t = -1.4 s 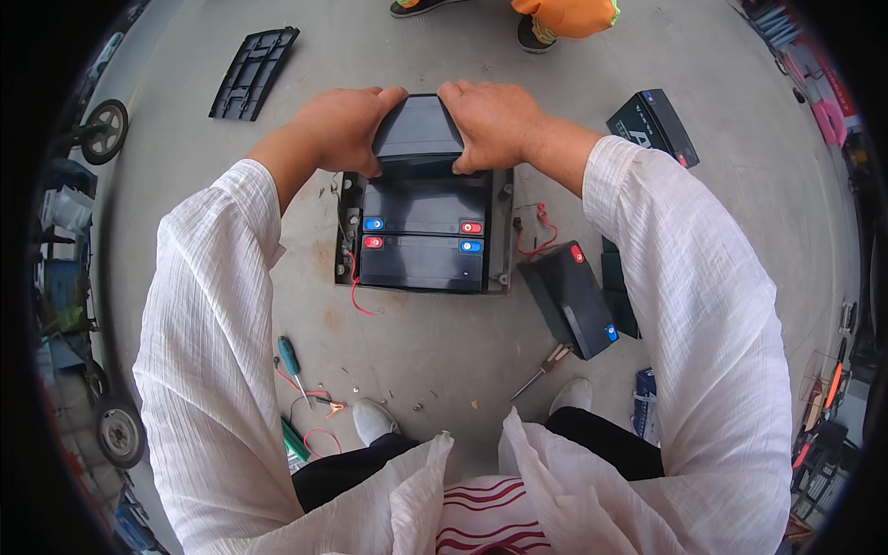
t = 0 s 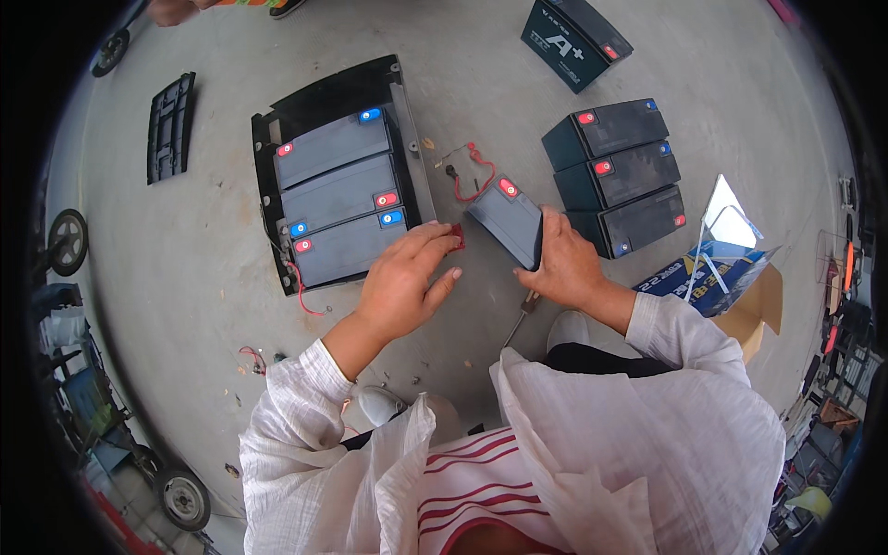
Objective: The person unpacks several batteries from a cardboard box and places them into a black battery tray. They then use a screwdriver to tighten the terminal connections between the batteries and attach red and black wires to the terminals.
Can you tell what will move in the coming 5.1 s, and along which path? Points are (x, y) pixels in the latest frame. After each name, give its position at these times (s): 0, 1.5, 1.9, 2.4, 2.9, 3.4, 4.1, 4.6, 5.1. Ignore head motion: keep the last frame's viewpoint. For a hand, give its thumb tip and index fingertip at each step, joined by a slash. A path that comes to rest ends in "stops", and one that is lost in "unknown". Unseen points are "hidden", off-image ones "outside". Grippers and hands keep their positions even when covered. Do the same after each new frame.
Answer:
black battery with red and blue terminals: (508, 222) (530, 225) (517, 235) (516, 239) (470, 269) (272, 101) (317, 97) (329, 102) (326, 104)
left hand: (455, 271)/(453, 238) (516, 272)/(478, 218) (524, 278)/(476, 227) (501, 273)/(486, 231) (421, 301)/(425, 222) (252, 139)/(244, 73) (292, 131)/(298, 76) (285, 114)/(285, 74) (258, 183)/(259, 164)
right hand: (524, 271)/(549, 207) (548, 240)/(542, 240) (537, 250)/(509, 192) (540, 223)/(509, 207) (532, 272)/(494, 205) (322, 82)/(278, 54) (355, 103)/(326, 65) (359, 97)/(350, 64) (461, 145)/(483, 122)

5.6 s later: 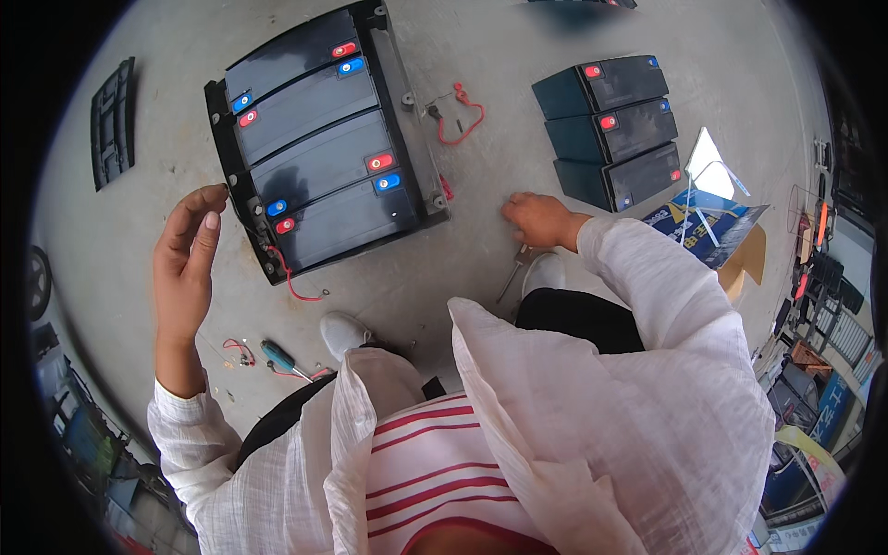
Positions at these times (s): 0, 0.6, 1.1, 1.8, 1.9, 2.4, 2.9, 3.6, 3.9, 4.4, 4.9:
small red plastic packet: (445, 187) (445, 187) (450, 190) (536, 223) (541, 221) (532, 215) (533, 224) (532, 229) (526, 234) (532, 231) (512, 221)
left hand: (212, 217)/(219, 194) (388, 341)/(387, 323) (422, 305)/(416, 290) (511, 209)/(514, 202) (516, 208)/(519, 198) (516, 211)/(519, 207) (518, 212)/(514, 208) (518, 208)/(519, 208) (515, 215)/(518, 216) (517, 206)/(522, 210) (497, 198)/(503, 203)
right hand: (521, 230)/(514, 216) (467, 110)/(474, 104) (461, 196)/(453, 174) (531, 218)/(526, 211) (534, 216)/(530, 212) (527, 216)/(525, 211) (530, 210)/(522, 207) (527, 212)/(526, 209) (524, 219)/(527, 217) (529, 225)/(532, 218) (522, 263)/(525, 255)

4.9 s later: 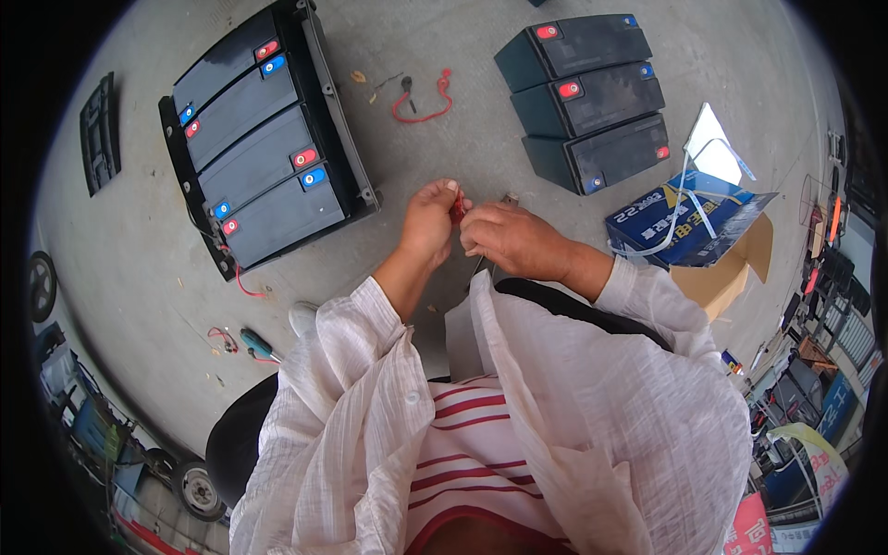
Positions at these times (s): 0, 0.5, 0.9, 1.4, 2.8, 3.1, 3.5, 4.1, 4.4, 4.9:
small red plastic packet: (458, 208) (456, 215) (431, 197) (433, 173) (429, 254) stops
small silver terminal screw: hidden hidden hidden hidden hidden hidden (350, 260) (327, 267) (354, 282) (450, 217)
brown-handled screwdriver: (489, 243) (489, 243) (489, 243) (489, 243) (489, 243) (489, 243) (489, 243) (489, 252) (455, 239) (482, 190)
left hand: (455, 181)/(461, 188) (453, 188)/(459, 196) (414, 183)/(422, 181) (413, 172)/(421, 166) (398, 245)/(394, 242) (384, 243)/(384, 240) (348, 260)/(344, 251) (330, 272)/(327, 260) (355, 288)/(353, 276) (435, 227)/(424, 208)
right hand: (473, 253)/(475, 245) (470, 283)/(471, 274) (469, 196)/(473, 194) (464, 178)/(468, 177) (452, 194)/(441, 185) (451, 182)/(447, 179) (489, 218)/(483, 211) (504, 242)/(495, 230) (478, 261)/(475, 256) (476, 186)/(432, 200)

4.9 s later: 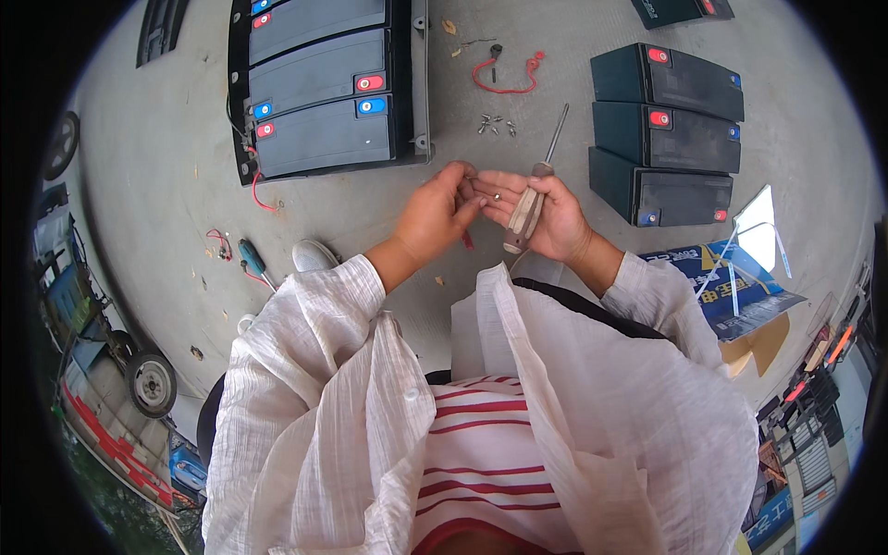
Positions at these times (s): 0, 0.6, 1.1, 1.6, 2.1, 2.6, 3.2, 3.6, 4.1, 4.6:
small silver terminal screw: (494, 197) (508, 195) (239, 179) (244, 162) (243, 174) (256, 165) (287, 104) (292, 114) (297, 115) (253, 137)
brown-handled screwdriver: (538, 182) (560, 173) (442, 172) (253, 183) (249, 193) (312, 168) (342, 120) (352, 113) (352, 100) (271, 117)
red lead wire with ring terminal: (255, 193) (255, 193) (255, 193) (255, 193) (255, 193) (270, 178) (287, 163) (291, 128) stops
left hand: (475, 202)/(471, 179) (497, 198)/(497, 190) (230, 179)/(243, 173) (232, 166)/(243, 153) (231, 174)/(248, 167) (221, 205)/(236, 182) (284, 183)/(279, 173) (285, 145)/(281, 131) (280, 148)/(278, 136) (281, 149)/(282, 142)
right hand: (532, 175)/(481, 174) (549, 176)/(502, 150) (486, 217)/(477, 174) (331, 205)/(288, 150) (325, 203)/(282, 159) (355, 185)/(352, 151) (394, 147)/(387, 109) (408, 131)/(405, 100) (410, 110)/(411, 80) (343, 105)/(320, 71)

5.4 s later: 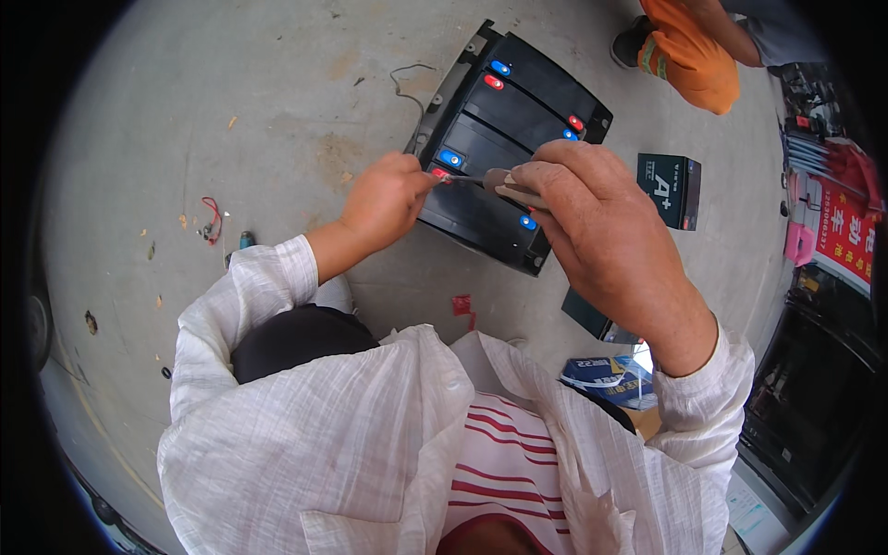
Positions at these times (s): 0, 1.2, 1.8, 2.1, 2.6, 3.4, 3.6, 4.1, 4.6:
brown-handled screwdriver: (499, 183) (483, 169) (476, 168) (477, 167) (477, 174) (478, 175) (487, 175) (479, 184) (481, 171)
right hand: (547, 216)/(524, 180) (499, 184)/(508, 137) (489, 183)/(501, 135) (480, 184)/(512, 145) (489, 192)/(520, 154) (515, 202)/(509, 159) (524, 198)/(523, 147) (509, 211)/(513, 161) (481, 200)/(512, 148)

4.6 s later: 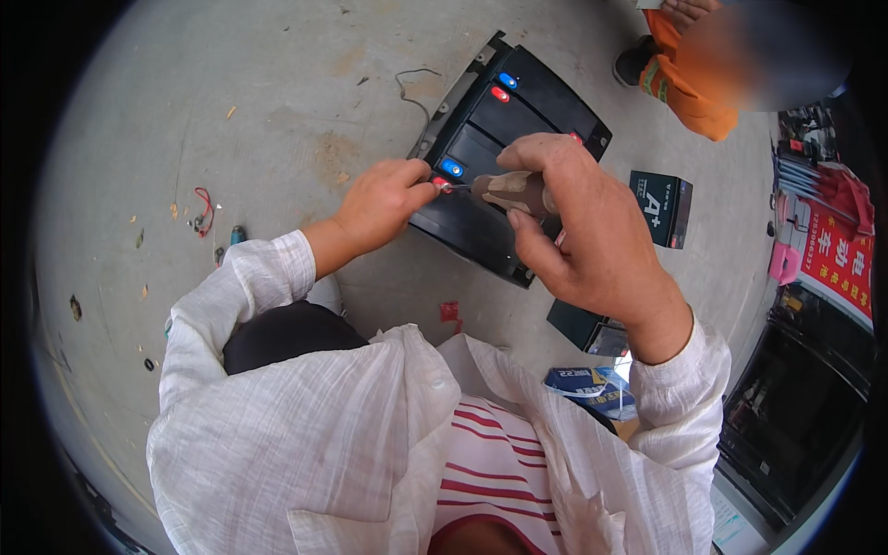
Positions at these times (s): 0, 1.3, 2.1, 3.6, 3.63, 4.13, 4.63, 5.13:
red lead wire with ring terminal: (440, 187) (421, 193) (427, 201) (440, 188) stops
left hand: (408, 201)/(432, 190) (402, 199)/(416, 164) (403, 197)/(411, 189) (414, 195)/(436, 184) (415, 195)/(436, 184) (418, 186)/(430, 177) (416, 189)/(431, 179) (417, 193)/(435, 185)
right hand: (488, 217)/(523, 169) (510, 203)/(527, 159) (510, 196)/(524, 154) (500, 202)/(521, 159) (494, 203)/(517, 159) (516, 195)/(546, 161) (492, 217)/(521, 171) (504, 203)/(527, 158)

